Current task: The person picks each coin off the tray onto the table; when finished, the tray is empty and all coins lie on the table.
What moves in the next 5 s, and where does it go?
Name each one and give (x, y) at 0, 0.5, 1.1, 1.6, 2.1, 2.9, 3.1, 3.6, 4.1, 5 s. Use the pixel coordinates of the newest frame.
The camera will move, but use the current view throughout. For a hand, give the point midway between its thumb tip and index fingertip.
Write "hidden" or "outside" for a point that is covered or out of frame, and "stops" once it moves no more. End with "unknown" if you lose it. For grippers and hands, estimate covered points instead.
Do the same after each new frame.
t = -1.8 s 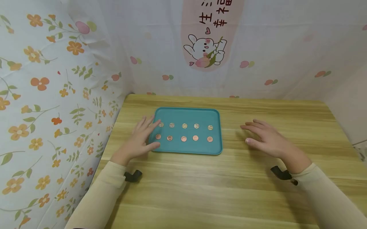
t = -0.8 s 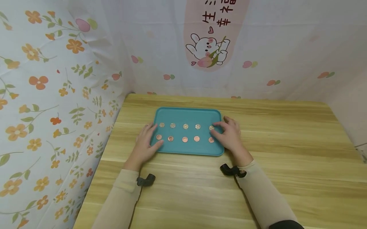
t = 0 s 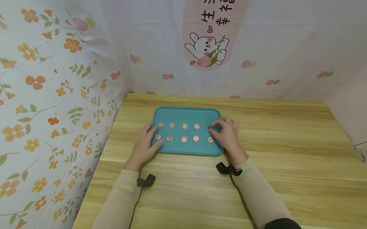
small gold coin: (210, 128) (209, 129) (218, 128) (232, 128) stops
right hand: (213, 128) (210, 129) (219, 128) (234, 127) (233, 127) (234, 127) (233, 125) (221, 132) (210, 142) (212, 140)

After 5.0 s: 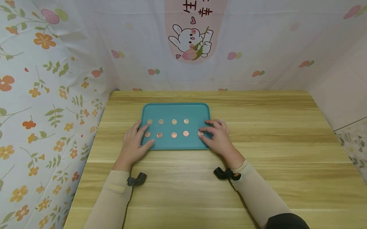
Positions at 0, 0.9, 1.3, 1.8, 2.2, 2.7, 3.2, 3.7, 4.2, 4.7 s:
small copper coin: (201, 134) (200, 134) (199, 135) (201, 134) (202, 134) (211, 133) (221, 134) stops
right hand: (202, 134) (202, 135) (201, 135) (202, 136) (204, 135) (212, 134) (222, 134) stops

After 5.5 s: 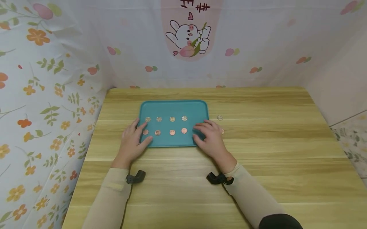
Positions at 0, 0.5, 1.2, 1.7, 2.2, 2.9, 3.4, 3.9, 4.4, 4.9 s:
small copper coin: (184, 130) (184, 130) (184, 131) (184, 132) (184, 132) (182, 135) (183, 135) (182, 135) (194, 130) (219, 128)
right hand: (196, 132) (188, 133) (185, 131) (185, 133) (185, 134) (183, 137) (183, 136) (183, 136) (194, 131) (219, 129)

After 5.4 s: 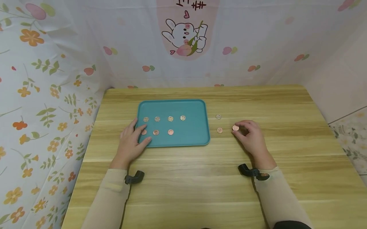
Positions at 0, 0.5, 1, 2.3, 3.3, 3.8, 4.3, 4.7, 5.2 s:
right hand: (237, 129) (239, 129) (238, 130) (231, 123) (186, 120) stops

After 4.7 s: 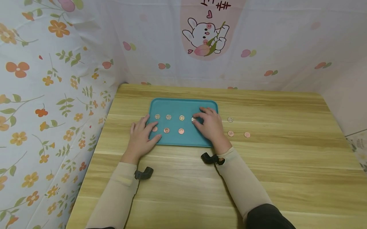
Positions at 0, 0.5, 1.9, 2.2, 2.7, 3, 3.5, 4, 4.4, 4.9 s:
small gold coin: (193, 119) (194, 120) (194, 120) (194, 121) (193, 122) (192, 123) (198, 122) (220, 119) (238, 119) (247, 120)
right hand: (195, 119) (196, 120) (196, 120) (197, 121) (195, 122) (192, 124) (199, 122) (222, 117) (241, 118) (249, 120)

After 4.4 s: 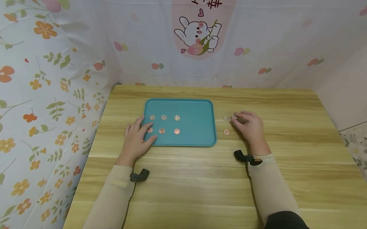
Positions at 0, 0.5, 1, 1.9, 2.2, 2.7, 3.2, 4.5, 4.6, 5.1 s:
small gold coin: (233, 118) (242, 119) (241, 118) (241, 119) hidden hidden hidden (239, 119) stops
right hand: (236, 117) (244, 119) (244, 118) (243, 118) (240, 117) (225, 120) (215, 122) (176, 133) stops

